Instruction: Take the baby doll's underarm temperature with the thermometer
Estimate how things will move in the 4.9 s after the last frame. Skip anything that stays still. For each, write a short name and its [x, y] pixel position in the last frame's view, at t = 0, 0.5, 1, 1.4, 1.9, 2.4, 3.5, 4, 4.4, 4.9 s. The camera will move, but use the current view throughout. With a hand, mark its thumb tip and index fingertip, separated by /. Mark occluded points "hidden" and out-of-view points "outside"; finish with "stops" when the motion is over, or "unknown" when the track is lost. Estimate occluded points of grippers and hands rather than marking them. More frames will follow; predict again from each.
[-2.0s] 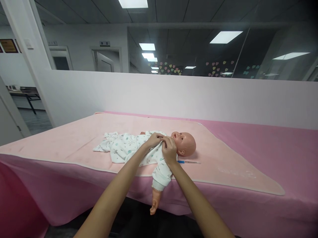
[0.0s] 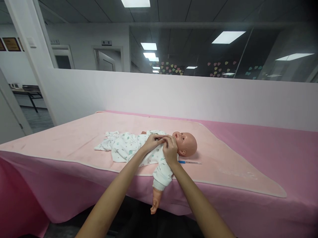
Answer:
left hand: [165, 141]/[168, 137] [165, 139]/[167, 138] [164, 139]/[166, 139] [163, 139]/[164, 139] [161, 141]/[163, 138] [159, 143]/[162, 140] [146, 150]/[147, 150] [144, 147]/[146, 147] [148, 140]/[151, 136] [152, 143]/[155, 143]
right hand: [167, 141]/[162, 139] [167, 141]/[162, 140] [168, 142]/[162, 139] [166, 142]/[160, 138] [164, 141]/[161, 138] [165, 142]/[161, 140] [163, 141]/[159, 140] [154, 142]/[150, 141] [157, 145]/[153, 146] [157, 146]/[156, 148]

